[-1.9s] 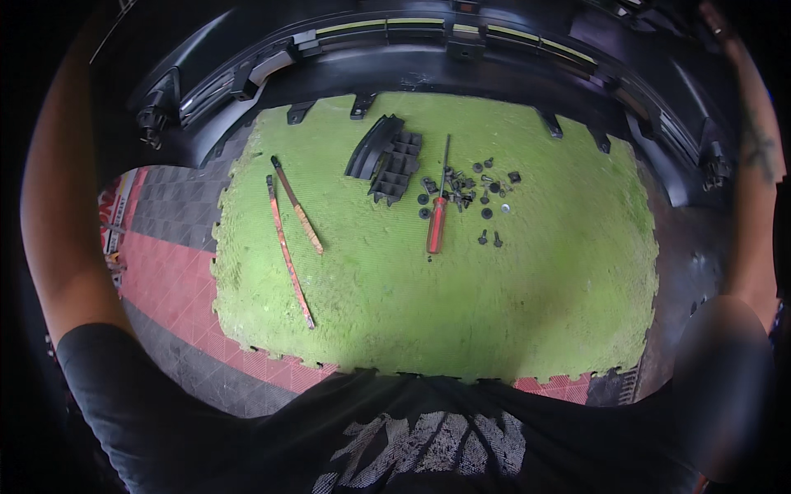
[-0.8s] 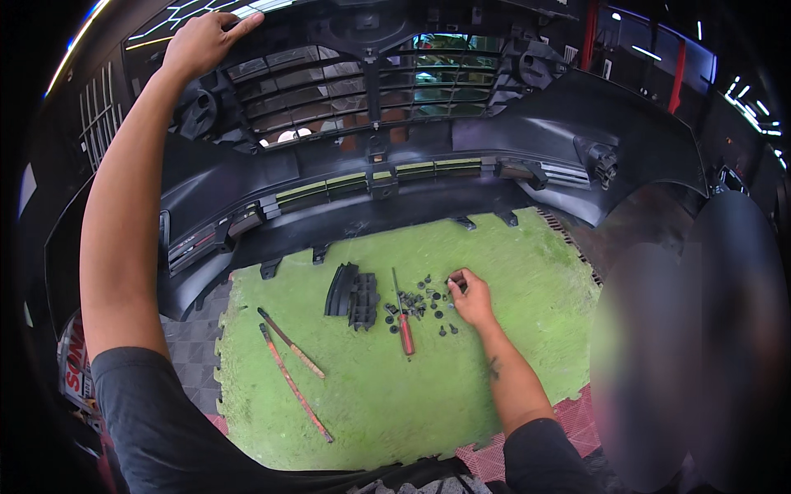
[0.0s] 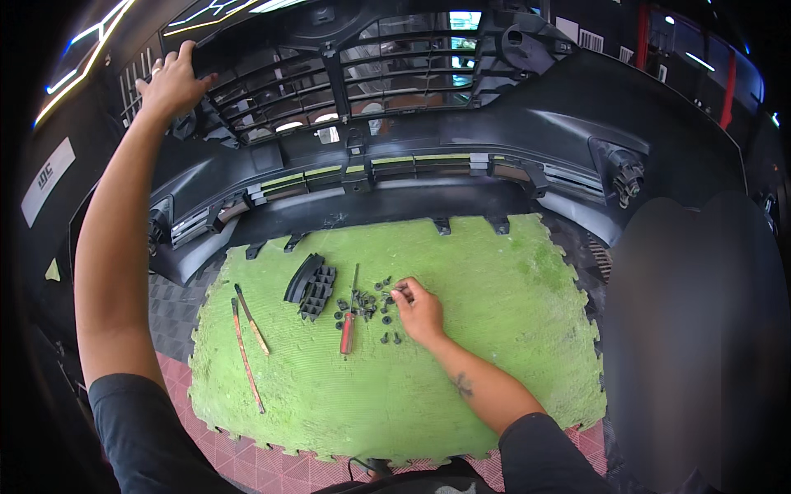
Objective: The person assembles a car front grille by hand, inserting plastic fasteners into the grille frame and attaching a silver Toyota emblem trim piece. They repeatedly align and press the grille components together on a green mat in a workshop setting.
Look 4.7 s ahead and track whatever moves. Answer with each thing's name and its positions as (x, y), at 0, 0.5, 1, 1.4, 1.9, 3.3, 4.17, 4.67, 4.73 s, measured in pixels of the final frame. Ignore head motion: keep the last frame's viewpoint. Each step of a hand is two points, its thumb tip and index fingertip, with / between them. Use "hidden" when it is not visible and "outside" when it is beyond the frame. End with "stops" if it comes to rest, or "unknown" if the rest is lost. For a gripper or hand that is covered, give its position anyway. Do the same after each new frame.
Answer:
left hand: (208, 76)/(190, 43) (197, 85)/(183, 46) (204, 72)/(192, 40) (179, 76)/(165, 62) (152, 92)/(154, 72) (143, 104)/(152, 76) (151, 97)/(157, 73) (158, 95)/(158, 75) (153, 91)/(154, 67)
right hand: (395, 293)/(400, 289) (363, 489)/(360, 481) (412, 479)/(414, 473) (474, 484)/(474, 475) (638, 194)/(634, 177) (596, 7)/(601, 7) (587, 11)/(593, 3) (584, 10)/(595, 10) (583, 7)/(593, 3)

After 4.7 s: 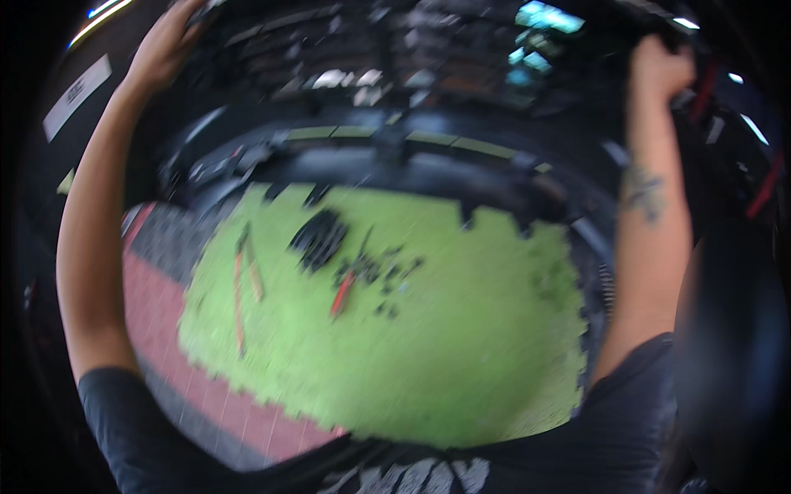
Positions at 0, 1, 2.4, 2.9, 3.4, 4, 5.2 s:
black car bumper with grille: (393, 105) (432, 93) (392, 112) hidden hidden (373, 105) (364, 96)
left hand: (196, 20)/outside (197, 23)/(206, 2) (210, 10)/outside unknown
right hand: (663, 34)/(674, 33) (669, 32)/(662, 19) unknown

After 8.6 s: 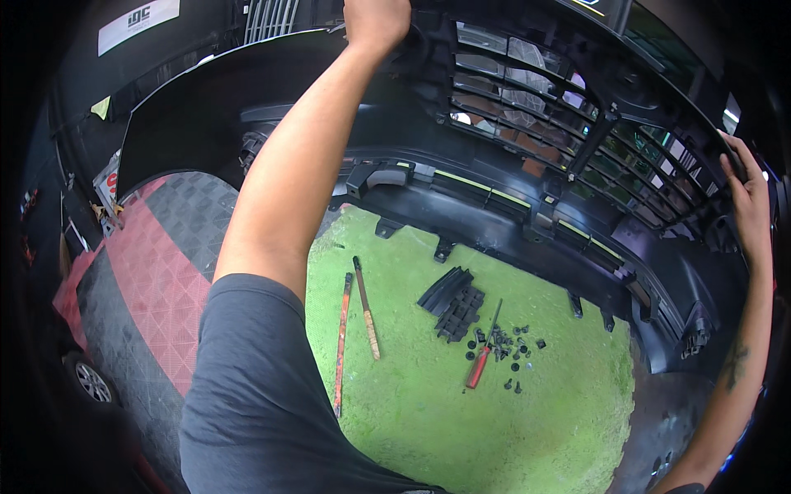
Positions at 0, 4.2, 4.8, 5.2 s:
black car bumper with grille: (556, 185) (571, 211) (570, 206) (568, 204)
small metal screw: hidden (513, 346) (546, 329) (616, 237)
left hand: outside (403, 19)/(365, 3) (397, 13)/outside (392, 15)/(354, 2)
right hand: (726, 159)/(721, 133) (517, 350)/(516, 344) (546, 329)/(547, 326) (615, 242)/(615, 231)

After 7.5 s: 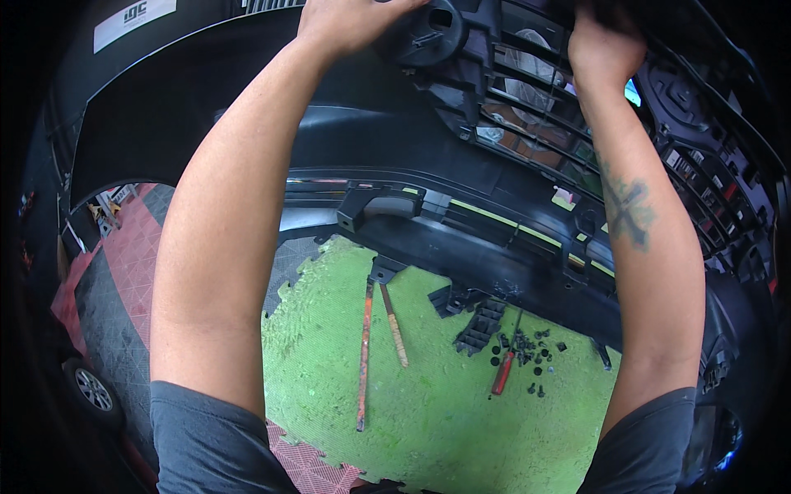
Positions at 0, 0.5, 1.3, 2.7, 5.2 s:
black car bumper with grille: (591, 212) (591, 217) (595, 216) (627, 235) (650, 266)
left hand: outside outside (424, 8)/outside outside unknown
right hand: (583, 2)/(600, 5) (586, 10)/(593, 4) (668, 89)/(673, 65) (672, 103)/(690, 57) (507, 353)/(508, 343)

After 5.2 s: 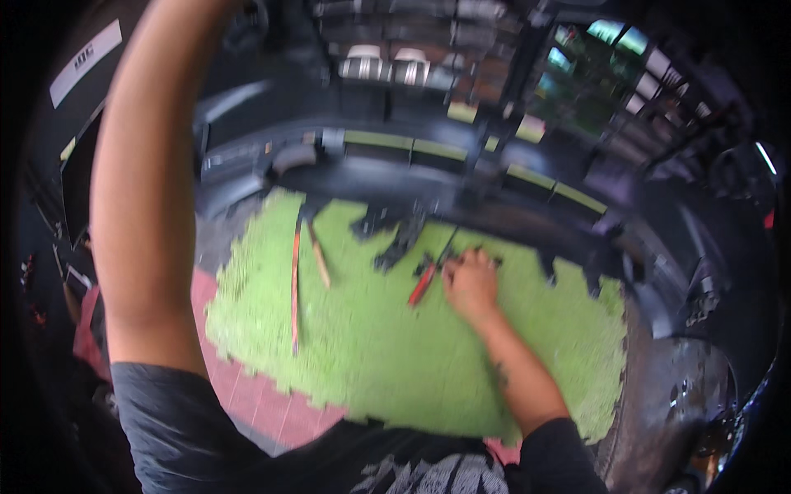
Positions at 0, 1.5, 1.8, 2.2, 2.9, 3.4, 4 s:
black car bumper with grille: (498, 123) (547, 130) (552, 131) (559, 135) (551, 131) (548, 129) (557, 134)
small dark bolt: hidden (517, 293) (555, 278) hidden hidden hidden hidden
right hand: (450, 273)/(451, 264) (511, 298)/(515, 288) (557, 275)/(555, 269) (731, 94)/(734, 94) (716, 79)/(719, 73) (710, 68)/(711, 65) (718, 73)/(722, 73)

